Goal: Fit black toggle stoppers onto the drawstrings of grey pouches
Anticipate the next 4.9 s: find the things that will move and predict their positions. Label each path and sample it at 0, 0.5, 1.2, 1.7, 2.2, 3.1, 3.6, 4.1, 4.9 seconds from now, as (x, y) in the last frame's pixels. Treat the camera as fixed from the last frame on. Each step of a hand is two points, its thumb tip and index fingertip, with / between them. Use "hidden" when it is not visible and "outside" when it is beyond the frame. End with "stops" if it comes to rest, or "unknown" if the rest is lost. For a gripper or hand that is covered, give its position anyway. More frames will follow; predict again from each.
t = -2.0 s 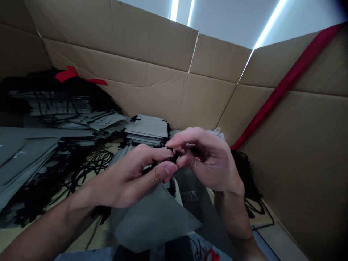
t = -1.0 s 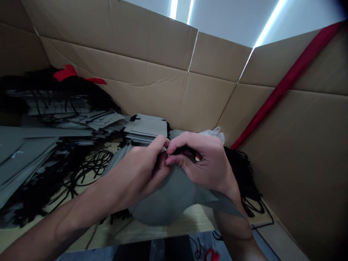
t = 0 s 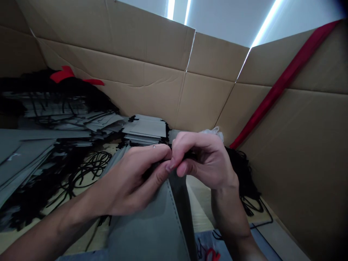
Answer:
grey INTEX drawstring pouch: (150, 228) (145, 236) (161, 226) (170, 215) (180, 229) (163, 228) (160, 229) (163, 224) (167, 223)
grey INTEX drawstring pouch: (184, 207) (178, 213) (187, 192) (208, 199) (189, 193) (188, 200) (184, 204) (181, 182) (182, 180)
left hand: (174, 164)/(165, 178) (171, 176)/(179, 194) (171, 161)/(169, 175) (176, 163)/(174, 175) (173, 164)/(165, 181) (176, 156)/(166, 178) (170, 153)/(165, 181) (176, 147)/(161, 174) (172, 149)/(159, 177)
right hand: (168, 187)/(173, 167) (194, 173)/(178, 174) (167, 163)/(177, 150) (162, 165)/(174, 162) (166, 175)/(173, 164) (161, 166)/(174, 157) (158, 168)/(166, 151) (167, 156)/(170, 157) (176, 145)/(173, 139)

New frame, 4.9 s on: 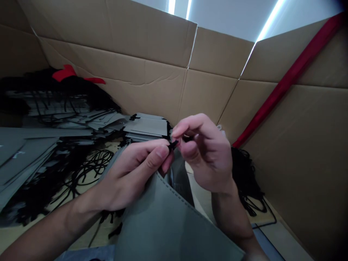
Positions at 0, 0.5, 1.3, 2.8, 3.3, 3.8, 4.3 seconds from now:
grey INTEX drawstring pouch: (166, 225) (143, 222) (145, 201) (155, 171) (165, 138) (161, 138) (146, 162)
grey INTEX drawstring pouch: (181, 180) (188, 181) (185, 184) hidden (178, 170) (182, 175) (176, 211)
left hand: (171, 148)/(159, 177) (171, 139)/(158, 160) (165, 146)/(170, 152) (154, 124)/(161, 128) (151, 125)/(153, 125) (139, 132)/(148, 134) (126, 167)/(133, 172)
right hand: (176, 144)/(172, 137) (195, 132)/(200, 114) (181, 155)/(202, 143) (164, 165)/(171, 141) (179, 136)/(183, 136) (186, 139)/(183, 141) (172, 168)/(162, 172)

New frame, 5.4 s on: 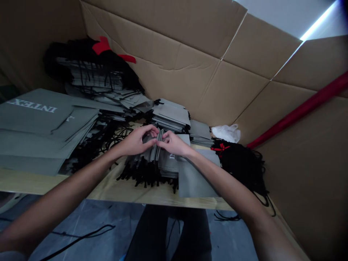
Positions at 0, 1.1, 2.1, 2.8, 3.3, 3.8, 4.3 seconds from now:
left hand: (158, 141)/(158, 135) (154, 142)/(156, 140) (155, 141)/(156, 131) (156, 141)/(160, 132) (148, 141)/(152, 140) (148, 141)/(157, 140) (158, 146)/(158, 134)
right hand: (153, 142)/(159, 142) (162, 136)/(164, 134) (160, 137)/(166, 141) (167, 141)/(169, 134) (166, 143)/(165, 141) (160, 145)/(167, 142) (156, 136)/(164, 143)

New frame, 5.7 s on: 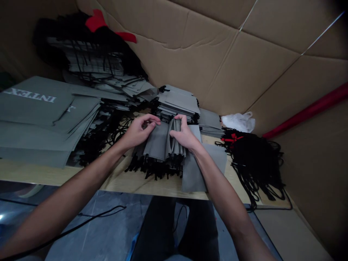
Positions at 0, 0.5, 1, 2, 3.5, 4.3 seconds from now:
grey INTEX drawstring pouch: (199, 170) (199, 170) (199, 170) (197, 174) (214, 193) (220, 184)
stack of grey drawstring pouches: (165, 146) (162, 146) (163, 146) (170, 146) (177, 149) (178, 147)
left hand: (159, 124)/(159, 122) (159, 125)/(159, 121) (159, 125)/(155, 126) (167, 142)/(170, 141) (166, 140)/(173, 133) (154, 125)/(157, 121)
right hand: (170, 133)/(172, 121) (163, 124)/(173, 131) (172, 134)/(175, 115) (182, 114)/(178, 118) (192, 141)/(197, 137) (214, 150)/(218, 145)

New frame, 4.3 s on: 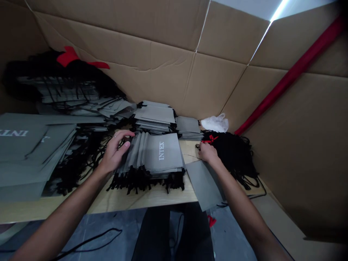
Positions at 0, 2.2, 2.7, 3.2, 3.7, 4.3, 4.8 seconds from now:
grey INTEX drawstring pouch: (206, 185) (203, 178) (196, 159) (190, 150) (206, 123) (215, 146) (197, 173)
grey INTEX drawstring pouch: (188, 125) (188, 125) (188, 125) (186, 123) (206, 100) (173, 119) (167, 131)
left hand: (130, 142)/(134, 137) (100, 120)/(100, 128) (121, 117)/(124, 113) (135, 103)/(138, 100) (170, 116)/(154, 93) (167, 105)/(166, 109) (172, 113)/(172, 105)
right hand: (196, 153)/(199, 148) (187, 150)/(190, 148) (186, 138)/(188, 134) (180, 130)/(182, 127) (228, 101)/(227, 103) (228, 111)/(224, 104) (190, 123)/(186, 121)

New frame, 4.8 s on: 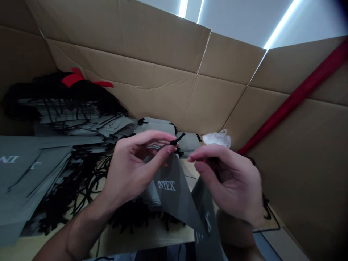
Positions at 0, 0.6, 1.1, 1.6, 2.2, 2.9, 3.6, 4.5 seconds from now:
grey INTEX drawstring pouch: (206, 217) (202, 215) (202, 209) (200, 212) (199, 217) (204, 208) (209, 198) (199, 185)
grey INTEX drawstring pouch: (175, 192) (177, 188) (187, 191) hidden (179, 193) hidden (186, 185) (190, 193)
left hand: (178, 148)/(178, 140) (178, 159)/(182, 158) (174, 168)/(180, 166) (177, 167)/(175, 167) (176, 167)/(179, 167) (175, 169)/(177, 168) (186, 158)/(184, 150) (186, 162)/(186, 157)
right hand: (198, 162)/(194, 162) (186, 159)/(184, 158) (184, 163)/(183, 163) (179, 168)/(182, 163) (185, 165)/(184, 165) (184, 166)/(186, 166) (184, 157)/(188, 153) (181, 153)/(189, 157)

